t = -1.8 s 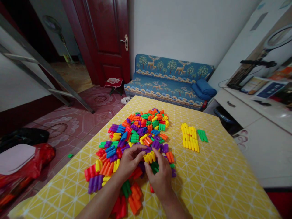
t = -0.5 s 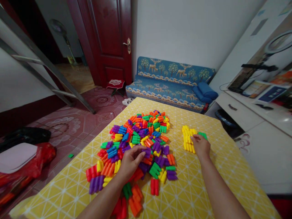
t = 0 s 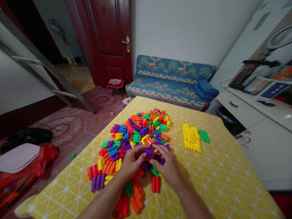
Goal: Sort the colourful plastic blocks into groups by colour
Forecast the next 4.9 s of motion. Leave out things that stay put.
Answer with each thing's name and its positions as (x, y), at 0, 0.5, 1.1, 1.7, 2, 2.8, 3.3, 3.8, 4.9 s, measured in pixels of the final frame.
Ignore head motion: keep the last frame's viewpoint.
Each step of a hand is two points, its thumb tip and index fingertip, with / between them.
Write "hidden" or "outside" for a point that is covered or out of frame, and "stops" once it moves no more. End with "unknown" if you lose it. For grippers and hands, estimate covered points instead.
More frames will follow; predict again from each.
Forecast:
yellow plastic block: (119, 136) (119, 136) (120, 136) (154, 155) (158, 154) (199, 141) stops
green plastic block: (136, 138) (136, 138) (136, 138) (136, 138) (136, 138) (136, 138) (136, 138) (138, 138) (154, 156)
left hand: (148, 153)/(150, 148) (146, 152)/(147, 148) (120, 137)/(123, 133) (156, 159)/(154, 152) (155, 156)/(155, 148) (152, 154)/(154, 152) (146, 147)/(149, 146) (138, 143)/(143, 137) (160, 162)/(159, 141)
right hand: (152, 158)/(152, 146) (153, 160)/(154, 152) (157, 157)/(156, 153) (155, 161)/(155, 152) (159, 159)/(159, 150) (199, 139)/(202, 140) (176, 145)/(175, 140) (163, 149)/(163, 145) (157, 161)/(154, 151)

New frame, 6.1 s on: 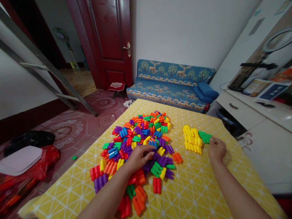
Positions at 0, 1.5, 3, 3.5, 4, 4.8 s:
green plastic block: (164, 130) (164, 130) (167, 132) (162, 151) (192, 146) (215, 144)
left hand: (154, 153)/(156, 150) (149, 134)/(153, 133) (164, 131)/(168, 131) (159, 154)/(162, 145) (160, 149)/(160, 144) (159, 150)/(161, 148)
right hand: (212, 139)/(209, 139) (166, 155)/(162, 155) (167, 155)/(164, 151) (161, 158)/(165, 148) (189, 150)/(196, 146) (217, 149)/(217, 146)

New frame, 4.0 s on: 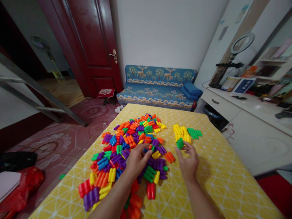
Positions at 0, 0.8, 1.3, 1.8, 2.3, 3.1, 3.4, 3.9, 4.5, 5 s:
green plastic block: (180, 144) (203, 138) stops
green plastic block: hidden hidden hidden hidden (125, 129) (155, 151) (156, 159) (201, 144) (198, 146) (197, 142)
left hand: (151, 151)/(151, 146) (150, 152)/(152, 149) (150, 152)/(153, 150) (150, 151)/(153, 151) (128, 129)/(128, 126) (154, 156)/(158, 146) (160, 164)/(161, 150) (151, 153)/(153, 150) (150, 154)/(154, 153) (150, 154)/(154, 154)
right hand: (178, 147)/(185, 142) (205, 142)/(204, 139) (195, 142)/(193, 138) (195, 140)/(195, 135) (167, 150)/(166, 147) (159, 161)/(160, 150) (158, 164)/(156, 157) (201, 147)/(206, 143) (198, 146)/(200, 145) (196, 142)/(198, 142)

